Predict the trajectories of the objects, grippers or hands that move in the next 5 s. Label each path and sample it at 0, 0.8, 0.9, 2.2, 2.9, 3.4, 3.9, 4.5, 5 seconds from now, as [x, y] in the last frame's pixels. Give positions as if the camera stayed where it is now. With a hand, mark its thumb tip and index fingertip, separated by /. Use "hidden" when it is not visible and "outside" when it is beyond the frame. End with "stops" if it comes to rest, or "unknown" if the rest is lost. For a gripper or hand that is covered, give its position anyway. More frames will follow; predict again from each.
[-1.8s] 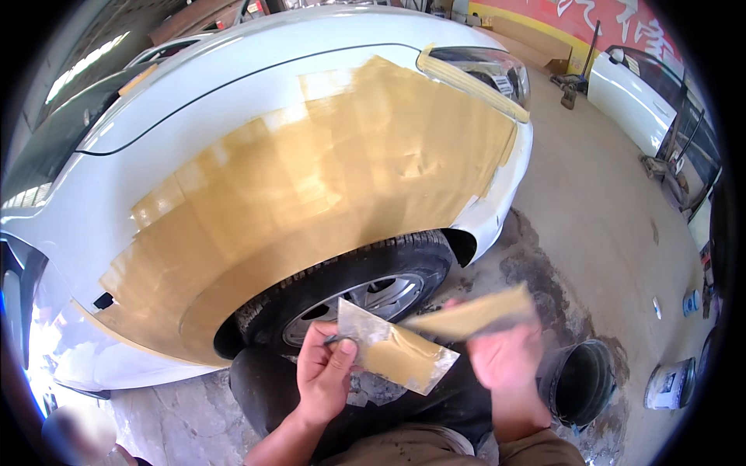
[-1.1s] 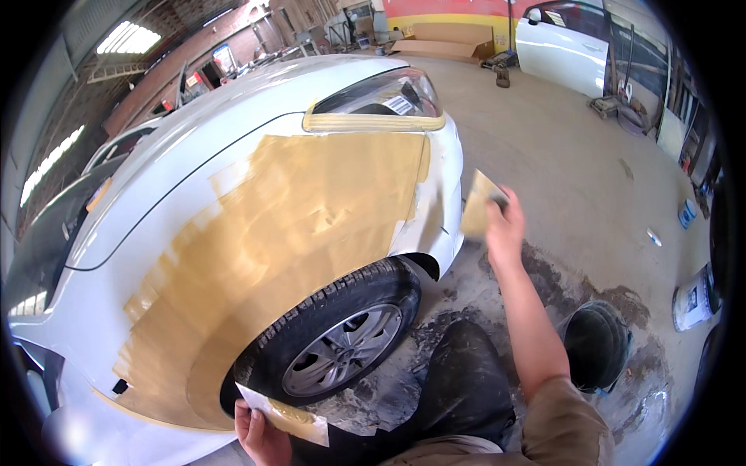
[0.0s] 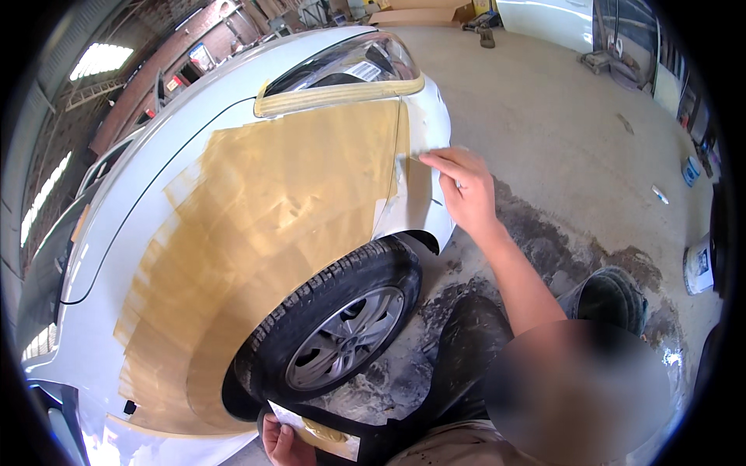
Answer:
metal putty scraper with yellow filler: [315, 432] [331, 432] [331, 432] [333, 430] [331, 430] [333, 432] [329, 432] [299, 407] [309, 411]
metal putty spreader coated in filler: [427, 158] [430, 167] [431, 173] [431, 143] [416, 132] [440, 134] [407, 106] [396, 113] [414, 108]
left hand: [285, 426]/[283, 417] [298, 425]/[295, 420] [300, 424]/[296, 419] [299, 422]/[296, 417] [300, 423]/[295, 418] [297, 426]/[294, 417] [297, 423]/[292, 418] [297, 419]/[295, 414] [300, 419]/[298, 413]
right hand: [445, 174]/[428, 164] [426, 191]/[407, 184] [427, 199]/[408, 192] [427, 122]/[424, 113] [415, 112]/[411, 110] [440, 102]/[436, 95] [425, 120]/[405, 108] [408, 129]/[395, 110] [424, 119]/[411, 103]

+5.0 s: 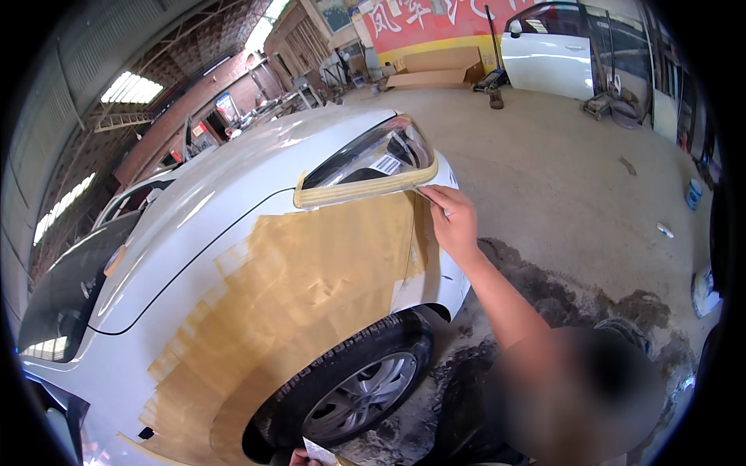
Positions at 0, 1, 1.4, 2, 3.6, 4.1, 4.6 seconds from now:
metal putty scraper with yellow filler: [324, 456] outside [357, 464] outside [311, 451] [269, 454] outside
metal putty spreader coated in filler: [428, 195] [429, 219] [428, 225] [433, 223] hidden hidden hidden
left hand: [315, 461]/[314, 456] [317, 462]/[315, 457] [324, 459]/[324, 454] [322, 464]/[322, 459] [285, 460]/[289, 451] [257, 464]/[258, 457] outside

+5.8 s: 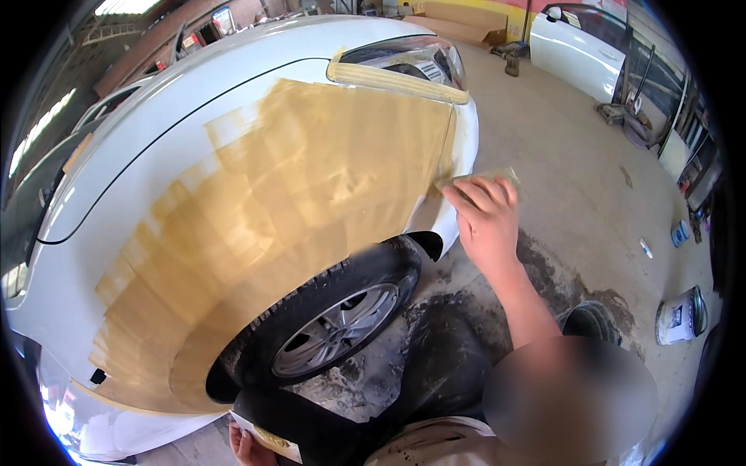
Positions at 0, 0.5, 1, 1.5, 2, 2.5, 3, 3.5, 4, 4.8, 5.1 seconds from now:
metal putty scraper with yellow filler: [267, 438] [273, 427] [288, 383] [272, 410] [209, 414] [228, 410] [240, 405] [247, 401] [255, 404] [260, 395] [261, 403]
metal putty spreader coated in filler: [476, 181] [451, 267] [438, 348] [357, 368] [404, 288] [426, 217] [424, 216] [394, 255] [415, 246] [407, 220] [456, 251]
left hand: [244, 435]/[237, 418] [244, 433]/[234, 416] [256, 419]/[236, 404] [260, 448]/[226, 434] [194, 452]/[174, 440] [208, 441]/[204, 431] [212, 434]/[208, 424] [220, 428]/[213, 418] [226, 431]/[219, 419] [238, 419]/[224, 413] [228, 430]/[224, 418]
right hand: [464, 206]/[452, 192] [464, 277]/[460, 263] [435, 343]/[429, 328] [345, 411]/[328, 411] [408, 311]/[399, 298] [408, 235]/[413, 211] [404, 233]/[410, 209] [385, 277]/[385, 253] [431, 233]/[431, 213] [406, 224]/[414, 203] [467, 240]/[462, 229]

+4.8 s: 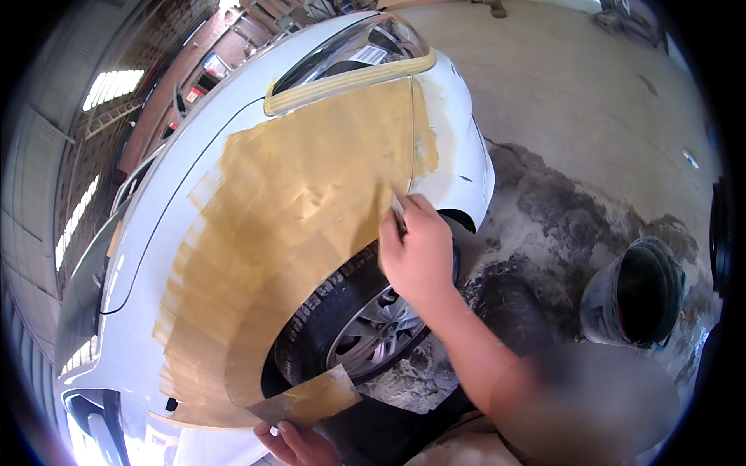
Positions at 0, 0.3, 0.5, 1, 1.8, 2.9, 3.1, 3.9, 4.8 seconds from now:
metal putty spreader coated in filler: [396, 210] [467, 224] [421, 232] [414, 222] [393, 203] [464, 203] [462, 206] [474, 213] [441, 195]
left hand: [288, 421]/[276, 416] [275, 429]/[273, 420] [277, 428]/[273, 418] [273, 428]/[271, 418] [290, 420]/[282, 417] [276, 435]/[264, 424] [277, 435]/[266, 424] [283, 426]/[271, 417] [281, 421]/[274, 410]
right hand: [395, 214]/[400, 190] [475, 208]/[467, 198] [434, 212]/[428, 212] [423, 201]/[424, 205] [390, 216]/[396, 192] [447, 228]/[429, 207] [442, 232]/[426, 211] [495, 203]/[494, 183] [435, 212]/[424, 191]

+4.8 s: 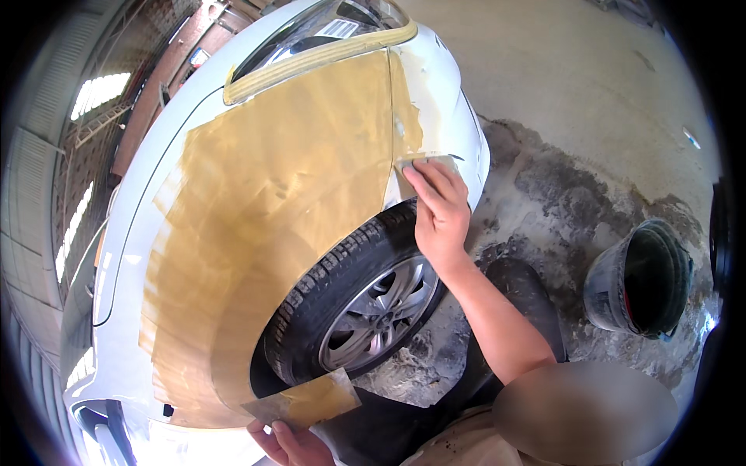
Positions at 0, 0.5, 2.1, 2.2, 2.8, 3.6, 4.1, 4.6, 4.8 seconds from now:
metal putty scraper with yellow filler: [305, 401] [311, 397] [533, 328] [516, 316] [382, 194] [377, 206] [406, 216] [415, 225] [418, 229]
metal putty spreader coated in filler: [428, 176] [440, 178] [582, 287] [539, 277] [500, 161] [459, 76] [415, 52] [411, 60] [415, 74]
left hand: [272, 423]/[265, 412] [287, 415]/[275, 414] [480, 305]/[483, 280] [463, 293]/[464, 270] [338, 240]/[317, 232] [341, 239]/[326, 242] [372, 238]/[353, 235] [371, 246]/[355, 238] [369, 246]/[352, 238]
right hand: [423, 195]/[408, 172] [436, 201]/[424, 182] [565, 279]/[553, 272] [549, 260]/[538, 255] [504, 191]/[500, 169] [477, 100]/[457, 83] [430, 69]/[409, 57] [430, 75]/[407, 58] [432, 87]/[409, 68]

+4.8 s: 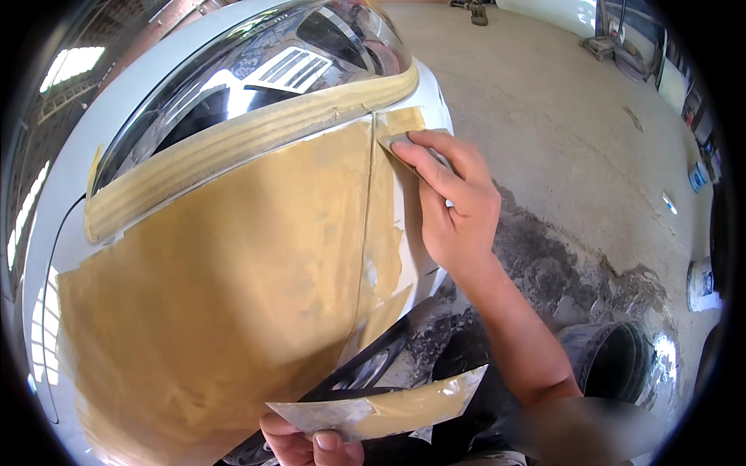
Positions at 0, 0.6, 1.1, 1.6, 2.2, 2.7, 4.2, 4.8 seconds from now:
metal putty scraper with yellow filler: [382, 410] [399, 411] [402, 401] [394, 389] [413, 410] [406, 393] [410, 409] [379, 395]
metal putty spreader coated in filler: [408, 156] [419, 248] [425, 298] [415, 140] [424, 175] [449, 122] [433, 269] [484, 269]
left hand: [322, 435]/[299, 414] [340, 437]/[315, 419] [348, 424]/[325, 408] [341, 414]/[319, 399] [349, 433]/[329, 414] [348, 415]/[330, 400] [350, 431]/[329, 412] [321, 417]/[307, 393]
right hand: [427, 178]/[402, 148] [415, 274]/[397, 251] [445, 323]/[431, 304] [430, 165]/[405, 139] [437, 185]/[409, 161] [469, 133]/[441, 117] [430, 285]/[416, 270] [498, 268]/[491, 246]

